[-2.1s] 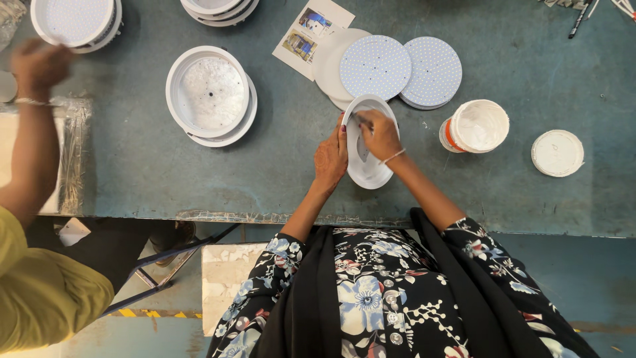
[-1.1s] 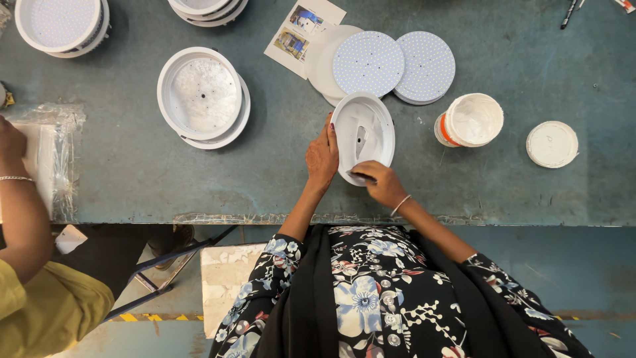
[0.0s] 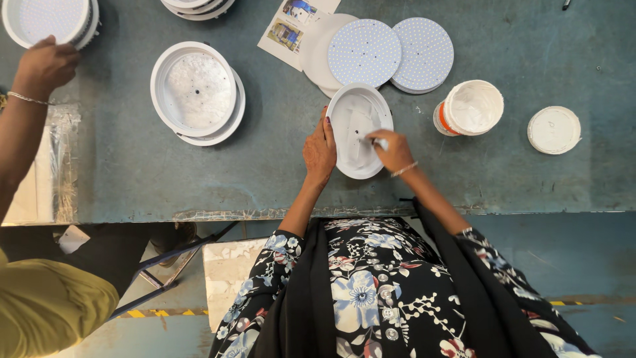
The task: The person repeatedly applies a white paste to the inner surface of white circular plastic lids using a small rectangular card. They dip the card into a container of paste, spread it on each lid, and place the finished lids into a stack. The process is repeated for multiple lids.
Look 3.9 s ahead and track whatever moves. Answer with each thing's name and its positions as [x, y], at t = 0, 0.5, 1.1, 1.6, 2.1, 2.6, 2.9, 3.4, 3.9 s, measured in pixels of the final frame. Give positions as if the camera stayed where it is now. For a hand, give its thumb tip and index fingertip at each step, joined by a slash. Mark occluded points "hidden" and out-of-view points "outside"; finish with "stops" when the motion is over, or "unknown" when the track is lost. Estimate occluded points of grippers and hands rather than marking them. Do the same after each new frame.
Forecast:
white round plastic lid: [359, 131] [361, 132] [359, 131] [360, 127] [360, 129] [359, 133] [357, 134] [347, 146] [347, 146]
small rectangular spreading card: [369, 143] [381, 155] [380, 114] [392, 126] [357, 95] [355, 105] [337, 159] [399, 136] [416, 129]
left hand: [327, 120]/[326, 107] [329, 123]/[327, 110] [330, 123]/[328, 109] [330, 122]/[327, 109] [330, 123]/[327, 109] [323, 125]/[325, 112] [317, 126]/[319, 114] [317, 107]/[307, 102] [380, 92]/[370, 63]
right hand: [375, 144]/[368, 137] [382, 157]/[378, 148] [382, 121]/[382, 113] [385, 131]/[393, 136] [359, 103]/[366, 106] [353, 112]/[355, 105] [343, 165]/[333, 155] [395, 142]/[393, 133] [417, 131]/[420, 121]

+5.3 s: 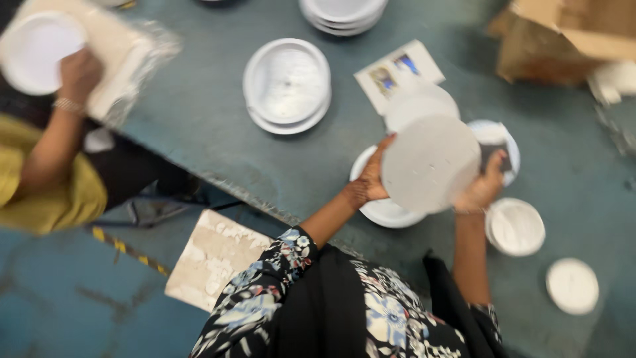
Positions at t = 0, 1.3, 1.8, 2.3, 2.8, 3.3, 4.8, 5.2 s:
small rectangular spreading card: [492, 152] [504, 219] [514, 223] [544, 223] [482, 157] [461, 170] [513, 170] [507, 175]
round LED board with metal back: [430, 164] [468, 173] [474, 175] [473, 181] [474, 178] [466, 172] [512, 161] [504, 159]
left hand: [396, 134]/[425, 142] [421, 142]/[455, 154] [430, 145]/[464, 159] [435, 152]/[463, 166] [438, 152]/[466, 164] [435, 148]/[460, 163] [479, 176]/[487, 165] [477, 166]/[479, 163]
right hand: [502, 155]/[486, 140] [505, 219]/[508, 213] [519, 223]/[520, 216] [550, 229]/[551, 220] [466, 180]/[482, 159] [461, 193]/[465, 175] [504, 167]/[503, 163] [496, 172]/[505, 162]

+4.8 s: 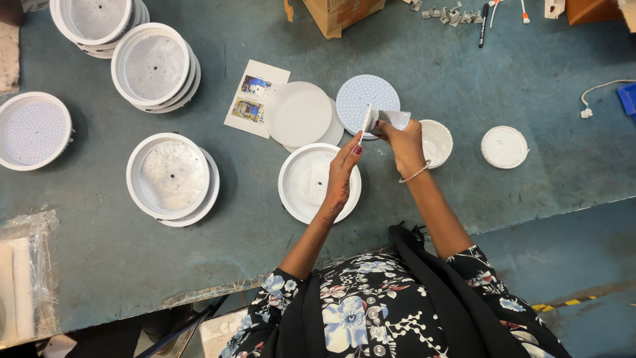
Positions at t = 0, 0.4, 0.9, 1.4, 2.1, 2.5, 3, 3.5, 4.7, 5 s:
small rectangular spreading card: [389, 120] [380, 131] [365, 144] [358, 138] [383, 152] [370, 149] [368, 162] [380, 136] [354, 170] [370, 129]
round LED board with metal back: [365, 125] [362, 125] [352, 142] [349, 144] [348, 144] [340, 140] [342, 131] [344, 136] [344, 143] [350, 146]
left hand: [357, 149]/[362, 133] [352, 142]/[359, 134] [328, 133]/[353, 128] [330, 131]/[347, 127] [309, 122]/[351, 123] [302, 121]/[341, 118] [331, 136]/[342, 121] [334, 148]/[338, 128] [321, 150]/[336, 136] [322, 150]/[336, 136]
right hand: [380, 123]/[379, 120] [371, 135]/[372, 122] [361, 149]/[359, 137] [353, 140]/[350, 126] [384, 157]/[374, 145] [376, 155]/[365, 142] [358, 166]/[364, 163] [372, 144]/[372, 139] [358, 171]/[349, 158] [373, 133]/[364, 122]

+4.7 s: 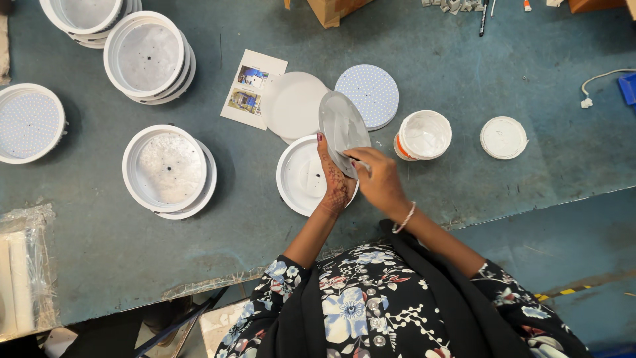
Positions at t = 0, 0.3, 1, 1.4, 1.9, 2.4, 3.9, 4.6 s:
small rectangular spreading card: [355, 161] [371, 119] [385, 118] [370, 149] [385, 104] [365, 150] [345, 118] [346, 134]
round LED board with metal back: [345, 134] [351, 137] [355, 141] [342, 134] [357, 137] [354, 136] hidden hidden
left hand: [321, 141]/[336, 127] [322, 141]/[336, 126] [319, 141]/[336, 126] [301, 139]/[320, 123] [336, 146]/[351, 136] [328, 133]/[353, 125] unknown
right hand: [359, 162]/[350, 149] [374, 123]/[365, 112] [384, 121]/[377, 110] [380, 159]/[371, 140] [377, 108]/[383, 117] [362, 146]/[354, 131] [349, 123]/[337, 118] [342, 141]/[345, 135]

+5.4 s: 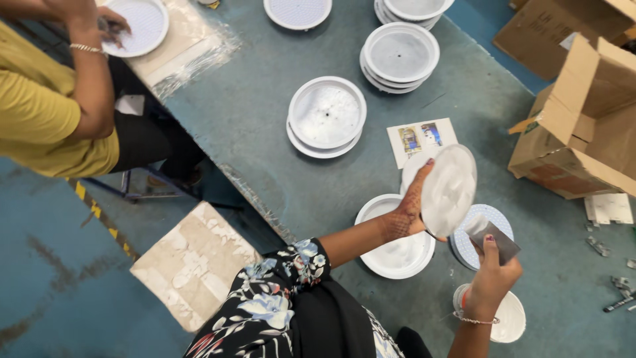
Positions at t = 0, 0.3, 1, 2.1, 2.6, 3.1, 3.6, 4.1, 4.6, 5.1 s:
small rectangular spreading card: [493, 240] [492, 228] [461, 185] [520, 332] [500, 319] [501, 321] [525, 284] [476, 242] [484, 246] [469, 250]
round LED board with metal back: hidden hidden hidden [474, 216] [473, 223] [475, 228] [470, 251] [464, 244] [466, 248] [461, 246]
right hand: [489, 237]/[486, 233] [489, 227]/[488, 221] [460, 188]/[462, 171] [520, 333]/[526, 330] [499, 319]/[504, 313] [500, 324]/[506, 320] [526, 293]/[527, 285] [480, 254]/[485, 239] [485, 255]/[490, 235] [471, 264]/[473, 244]

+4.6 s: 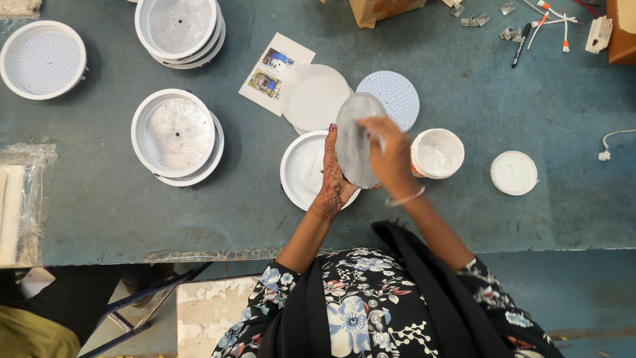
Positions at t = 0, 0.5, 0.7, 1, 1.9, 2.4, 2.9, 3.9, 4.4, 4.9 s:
white round plastic lid: [320, 171] [320, 171] [320, 171] [320, 171] [320, 171] [320, 171] [320, 171] [324, 169] [282, 203] [154, 226]
small rectangular spreading card: [366, 132] [361, 145] [357, 175] [372, 148] [390, 129] [365, 150] [331, 180] [428, 130] [418, 130] [403, 128]
round LED board with metal back: [362, 140] [358, 143] [349, 140] [349, 138] [344, 139] [350, 140] [340, 154] [323, 170] [280, 205] [155, 227]
left hand: [342, 133]/[355, 121] [337, 131]/[349, 118] [330, 130]/[343, 117] [324, 130]/[337, 115] [323, 132]/[334, 116] [336, 133]/[345, 118] [324, 148]/[335, 132] [307, 166]/[285, 153] [259, 209]/[256, 209] [159, 250]/[159, 250]
right hand: [373, 137]/[360, 121] [373, 152]/[358, 138] [369, 175]/[356, 163] [381, 155]/[371, 145] [387, 134]/[379, 125] [366, 158]/[357, 147] [347, 190]/[336, 175] [428, 134]/[426, 131] [419, 132]/[418, 127] [404, 131]/[401, 126]

